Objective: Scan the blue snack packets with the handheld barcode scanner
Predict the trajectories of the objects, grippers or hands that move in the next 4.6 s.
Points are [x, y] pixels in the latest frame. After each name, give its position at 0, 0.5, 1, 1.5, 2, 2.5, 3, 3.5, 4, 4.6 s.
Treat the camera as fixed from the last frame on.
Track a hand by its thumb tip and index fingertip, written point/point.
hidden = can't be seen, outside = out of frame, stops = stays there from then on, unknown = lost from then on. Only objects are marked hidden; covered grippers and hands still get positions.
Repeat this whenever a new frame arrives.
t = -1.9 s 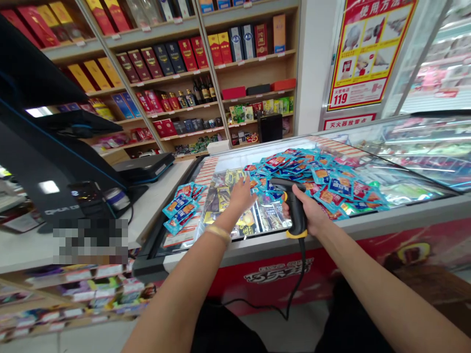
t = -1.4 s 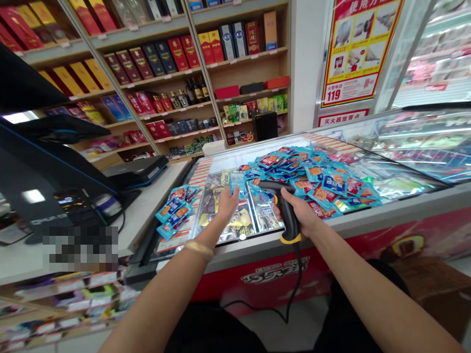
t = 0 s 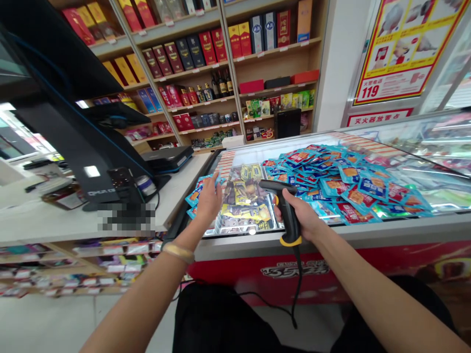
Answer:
black and yellow barcode scanner: [287, 209] [254, 212] [308, 206] [336, 200] [335, 202] [326, 210] [325, 212] [297, 211] [257, 213] [294, 205]
blue snack packet: [215, 179] [198, 192] hidden hidden hidden hidden hidden hidden hidden hidden
blue snack packet: hidden hidden hidden [283, 175] [274, 189] [272, 190] [271, 190] [223, 180] [193, 192] hidden
left hand: [218, 185]/[219, 174] [211, 196]/[201, 186] [260, 191]/[255, 174] [289, 188]/[291, 179] [270, 190]/[274, 188] [265, 189]/[264, 195] [264, 191]/[262, 197] [218, 182]/[224, 184] [205, 196]/[196, 186] [224, 187]/[219, 173]
right hand: [280, 188]/[276, 203] [247, 192]/[245, 208] [304, 183]/[297, 198] [338, 179]/[325, 191] [334, 181]/[322, 194] [320, 191]/[314, 208] [314, 194]/[315, 212] [287, 191]/[286, 206] [249, 194]/[246, 209] [288, 183]/[284, 198]

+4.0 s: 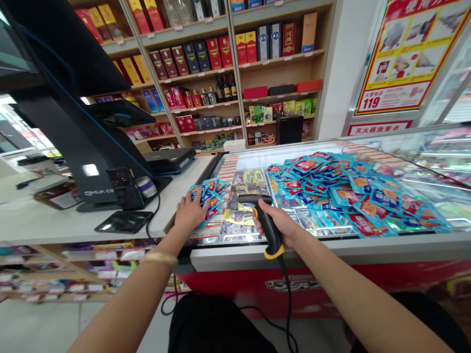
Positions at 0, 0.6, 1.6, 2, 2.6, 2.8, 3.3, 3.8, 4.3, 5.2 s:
black and yellow barcode scanner: [265, 221] [306, 214] [336, 210] [332, 219] [330, 219] [326, 217] [258, 215] [283, 211] [345, 210] [325, 213]
blue snack packet: hidden hidden [275, 184] [272, 187] [272, 188] [262, 183] [195, 193] hidden hidden hidden
blue snack packet: hidden hidden hidden hidden hidden hidden hidden hidden [295, 188] [280, 191]
left hand: [209, 201]/[199, 189] [230, 192]/[225, 177] [271, 185]/[275, 185] [265, 189]/[269, 190] [265, 189]/[269, 190] [253, 185]/[256, 184] [205, 195]/[202, 188] [224, 188]/[221, 177] [294, 197]/[293, 186] [272, 195]/[272, 203]
right hand: [257, 201]/[254, 217] [299, 191]/[295, 206] [333, 189]/[325, 205] [320, 196]/[317, 213] [318, 196]/[316, 214] [315, 195]/[312, 211] [253, 194]/[248, 209] [278, 190]/[272, 204] [341, 188]/[326, 198] [319, 191]/[315, 209]

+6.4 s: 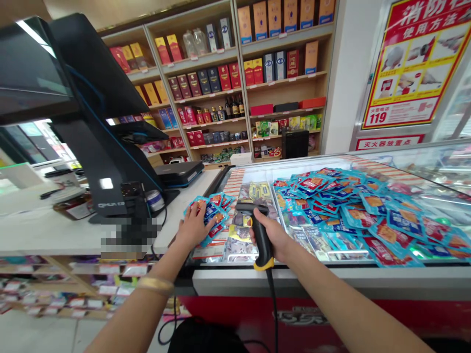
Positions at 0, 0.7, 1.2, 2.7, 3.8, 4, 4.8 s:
black and yellow barcode scanner: [260, 230] [315, 228] [377, 237] [359, 245] [281, 233] [269, 235] [343, 231]
blue snack packet: hidden hidden [310, 210] [297, 208] [208, 200] [198, 206] hidden
left hand: [211, 214]/[204, 201] [249, 209]/[246, 193] [317, 222]/[308, 201] [292, 217]/[289, 224] [219, 207]/[216, 193] [218, 218]/[210, 203] [291, 220]/[278, 200]
right hand: [255, 208]/[251, 224] [310, 204]/[303, 220] [375, 210]/[360, 225] [355, 221]/[343, 236] [273, 209]/[270, 227] [262, 212]/[259, 229] [337, 207]/[332, 224]

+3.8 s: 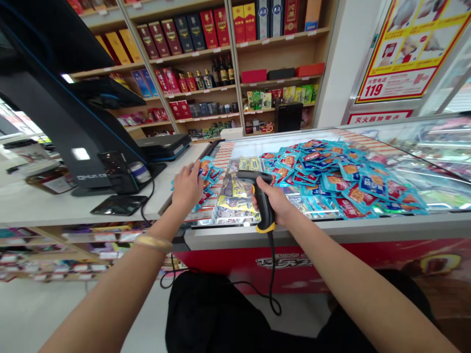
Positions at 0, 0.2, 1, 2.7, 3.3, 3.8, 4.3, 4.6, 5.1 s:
black and yellow barcode scanner: [262, 197] [252, 200] [317, 194] [312, 197] [242, 188] [253, 190] [320, 192] stops
blue snack packet: [193, 172] [184, 178] hidden hidden hidden hidden hidden hidden hidden
blue snack packet: hidden [268, 181] [270, 181] [270, 176] [182, 175] [183, 175] hidden hidden hidden
blue snack packet: hidden hidden hidden hidden [278, 175] [278, 175] [278, 175] [277, 177] [268, 169]
left hand: [205, 178]/[201, 165] [205, 189]/[197, 175] [274, 189]/[263, 171] [261, 174]/[264, 187] [203, 184]/[193, 172] [211, 180]/[201, 164] [283, 182]/[272, 164] [279, 183]/[271, 168] [263, 168]/[266, 168]
right hand: [256, 177]/[253, 193] [246, 180]/[243, 195] [314, 173]/[308, 189] [310, 176]/[301, 190] [238, 169]/[233, 185] [250, 170]/[245, 185] [321, 173]/[311, 185] stops

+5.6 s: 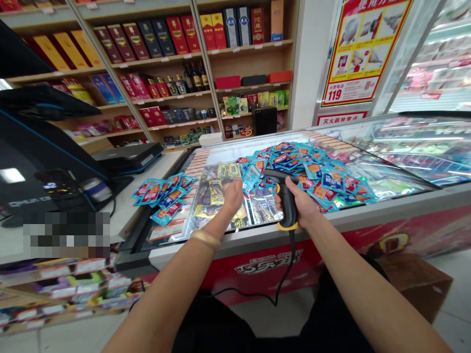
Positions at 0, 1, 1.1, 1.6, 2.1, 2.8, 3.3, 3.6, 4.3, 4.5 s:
black and yellow barcode scanner: [286, 196] [250, 195] [235, 194] [220, 198] [285, 192] [289, 196] [288, 199] [287, 198] [250, 190] [222, 189]
blue snack packet: [251, 177] [184, 172] [171, 173] [151, 191] hidden hidden hidden hidden hidden hidden
blue snack packet: hidden hidden hidden [250, 186] [250, 186] [243, 180] [247, 182] [248, 181] [181, 174] [156, 188]
left hand: [240, 177]/[249, 191] [184, 178]/[189, 167] [169, 184]/[171, 173] [175, 195]/[165, 181] [254, 192]/[244, 171] [235, 176]/[246, 180] [240, 176]/[251, 183] [240, 176]/[251, 184] [181, 179]/[179, 172] [165, 188]/[159, 180]
right hand: [284, 176]/[276, 189] [248, 175]/[241, 190] [231, 175]/[225, 190] [217, 179]/[211, 195] [282, 174]/[277, 188] [284, 176]/[278, 191] [281, 178]/[273, 192] [282, 178]/[276, 193] [245, 170]/[240, 186] [220, 172]/[214, 188]

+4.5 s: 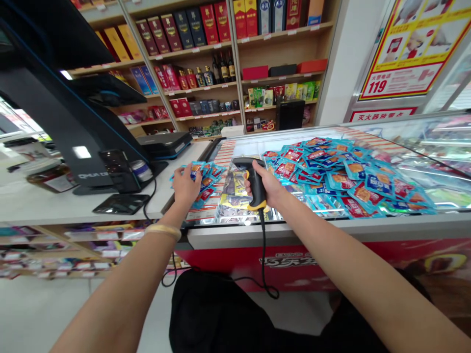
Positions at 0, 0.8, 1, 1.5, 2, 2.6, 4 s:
black and yellow barcode scanner: [255, 179] [307, 182] [331, 186] [329, 192] [331, 193] [331, 193] [261, 190]
blue snack packet: [284, 171] [284, 171] [284, 171] [286, 171] [287, 174] [288, 175] [193, 173]
left hand: [199, 173]/[193, 165] [238, 170]/[230, 155] [276, 175]/[266, 157] [289, 177]/[278, 164] [277, 173]/[276, 185] [276, 174]/[275, 186] [214, 183]/[201, 168]
right hand: [253, 162]/[248, 177] [304, 161]/[297, 176] [328, 165]/[319, 180] [326, 171]/[319, 184] [327, 170]/[316, 185] [328, 171]/[319, 188] [257, 170]/[252, 185]

